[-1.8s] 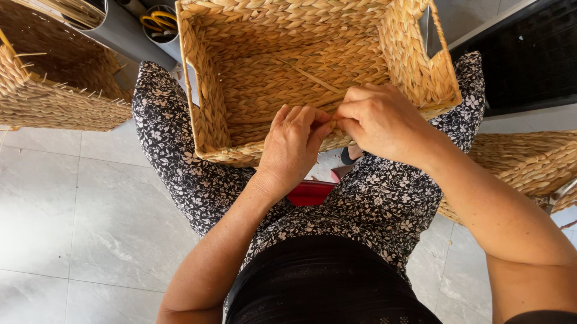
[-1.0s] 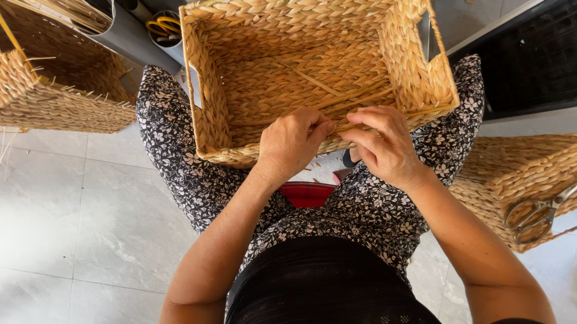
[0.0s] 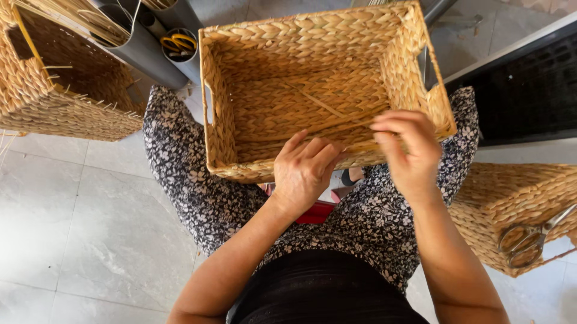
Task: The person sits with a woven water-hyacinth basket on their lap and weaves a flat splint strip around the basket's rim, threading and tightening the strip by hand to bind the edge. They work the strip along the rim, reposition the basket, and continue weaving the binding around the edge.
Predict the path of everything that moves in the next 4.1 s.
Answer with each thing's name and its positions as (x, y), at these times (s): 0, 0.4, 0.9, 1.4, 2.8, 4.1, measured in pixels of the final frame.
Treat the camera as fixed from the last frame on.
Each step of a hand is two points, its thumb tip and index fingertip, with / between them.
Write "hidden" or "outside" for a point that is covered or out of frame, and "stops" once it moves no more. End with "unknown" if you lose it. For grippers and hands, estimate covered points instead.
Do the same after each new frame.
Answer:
rectangular woven water-hyacinth basket: (320, 93) (300, 85) (312, 91) (313, 91) (323, 106) (328, 108)
long flat pale binding strip: (325, 129) (325, 129) (325, 129) (302, 139) (430, 176) (456, 194)
left hand: (342, 154)/(337, 152) (307, 151)/(312, 146) (326, 177)/(332, 168) (327, 182)/(331, 180) (331, 168)/(344, 143) (353, 168)/(347, 166)
right hand: (378, 130)/(380, 128) (420, 141)/(420, 135) (413, 123)/(409, 117) (321, 129)/(315, 127) (512, 212)/(497, 199) (356, 186)/(363, 174)

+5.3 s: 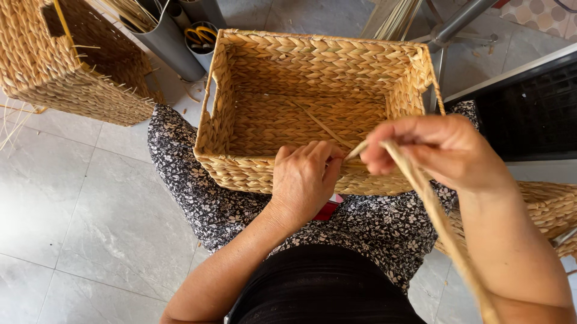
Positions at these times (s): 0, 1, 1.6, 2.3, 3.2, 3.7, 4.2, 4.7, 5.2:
long flat pale binding strip: (426, 193) (383, 88) (366, 79) (351, 91) (347, 107) (330, 125) (385, 261) (447, 251) (453, 212)
left hand: (337, 159)/(333, 159) (332, 168)/(324, 164) (330, 169)/(324, 164) (327, 177)/(322, 161) (332, 167)/(322, 167) (335, 168)/(323, 165) (338, 167)/(329, 167) (337, 183)/(339, 169) (344, 192)/(341, 173)
right hand: (397, 149)/(376, 142) (427, 13)/(419, 24) (364, 86)/(357, 91) (340, 105)/(339, 112) (331, 188)/(342, 179) (331, 187)/(341, 188) (376, 223)/(366, 211) (507, 295)/(472, 273) (537, 229)/(531, 214)

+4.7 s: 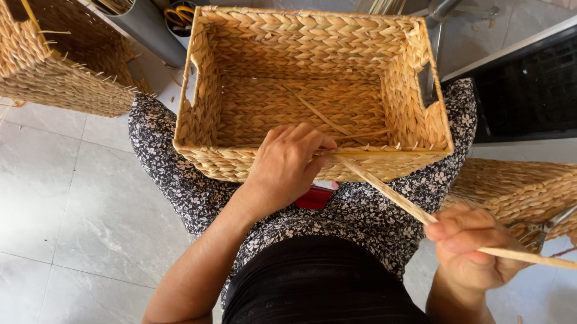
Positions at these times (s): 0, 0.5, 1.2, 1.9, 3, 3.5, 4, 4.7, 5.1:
long flat pale binding strip: (433, 221) (437, 182) (361, 59) (363, 67) (367, 76) (354, 81) (346, 98) (362, 256) (443, 242)
left hand: (327, 160)/(328, 146) (334, 168)/(331, 150) (329, 150)/(325, 149) (336, 160)/(324, 156) (334, 163)/(326, 154) (331, 168)/(323, 154) (334, 149)/(322, 150) (338, 148)/(321, 152) (335, 155)/(328, 152)
right hand: (487, 259)/(456, 240) (515, 194)/(510, 180) (377, 7)/(366, 4) (365, 53)/(354, 69) (369, 66)/(356, 80) (356, 84)/(345, 96) (345, 175)/(350, 164) (354, 195)/(342, 183) (414, 236)/(405, 226)

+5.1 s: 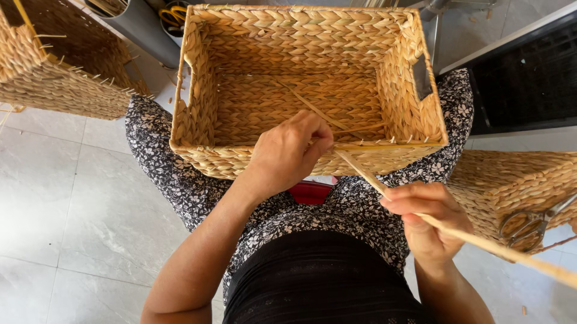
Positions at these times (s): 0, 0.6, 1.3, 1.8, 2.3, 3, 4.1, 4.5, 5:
long flat pale binding strip: (433, 221) (382, 242) (363, 59) (362, 68) (342, 76) (329, 110) (451, 209) (440, 109) (372, 60)
left hand: (328, 143)/(321, 140) (320, 154)/(329, 141) (330, 151)/(323, 146) (329, 153)/(323, 147) (329, 155)/(323, 145) (333, 147)/(321, 145) (339, 161)/(340, 150) (343, 165)/(336, 152) (341, 156)/(339, 148)
right hand: (405, 217)/(396, 208) (349, 241)/(336, 230) (383, 8)/(376, 16) (365, 54)/(352, 66) (344, 76)/(334, 92) (334, 169)/(344, 163) (456, 216)/(433, 208) (379, 128)/(370, 124) (394, 18)/(388, 26)

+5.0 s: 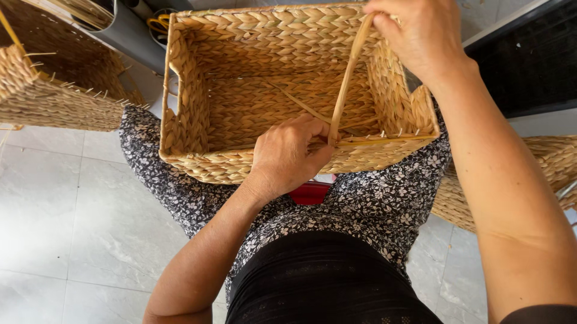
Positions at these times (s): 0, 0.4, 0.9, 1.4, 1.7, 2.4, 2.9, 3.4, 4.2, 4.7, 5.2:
long flat pale binding strip: (355, 52) (352, 72) (342, 76) (340, 94) (350, 156) (442, 174) (391, 240) (354, 57) (364, 77) (369, 81) (354, 84)
left hand: (330, 149)/(327, 141) (338, 152)/(323, 144) (334, 153)/(318, 139) (327, 144)/(320, 140) (329, 140)/(323, 141) (333, 140)/(324, 137) (329, 160)/(340, 140) (335, 147)/(330, 138) (335, 146)/(325, 138) stops
right hand: (374, 9)/(368, 17) (358, 61)/(346, 68) (345, 84)/(338, 91) (346, 157)/(346, 148) (376, 201)/(378, 199) (407, 165)/(399, 163) (358, 222)/(359, 213) (362, 19)/(367, 10) (365, 58)/(353, 64) (371, 59)/(361, 64) (357, 58)/(346, 64)

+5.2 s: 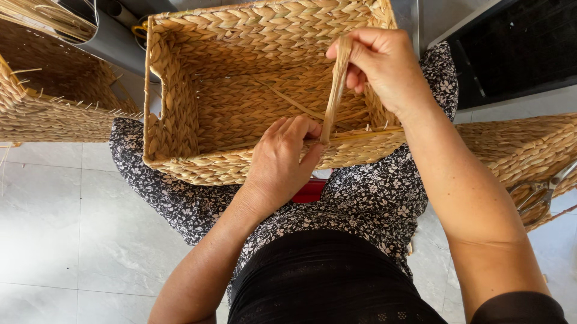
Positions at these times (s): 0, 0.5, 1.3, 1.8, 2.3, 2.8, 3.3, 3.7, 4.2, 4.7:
long flat pale binding strip: (340, 72) (335, 90) (368, 202) (445, 170) (358, 68) (356, 61) (357, 61) (349, 85) (337, 98) (332, 111)
left hand: (318, 148)/(312, 135) (325, 139)/(316, 137) (330, 132)/(319, 134) (332, 142)/(330, 138) (337, 142)/(326, 137) (339, 145)/(337, 132) (344, 144)/(336, 138) (341, 148)/(331, 141) (332, 147)/(324, 141) (332, 133)/(324, 137)
right hand: (340, 44)/(330, 52) (339, 80)/(336, 73) (382, 189)/(378, 183) (448, 172)/(424, 170) (352, 92)/(335, 87) (376, 27)/(368, 12) (371, 66)/(367, 71) (350, 88)/(346, 85) (351, 110)/(349, 101) (344, 163)/(353, 159)

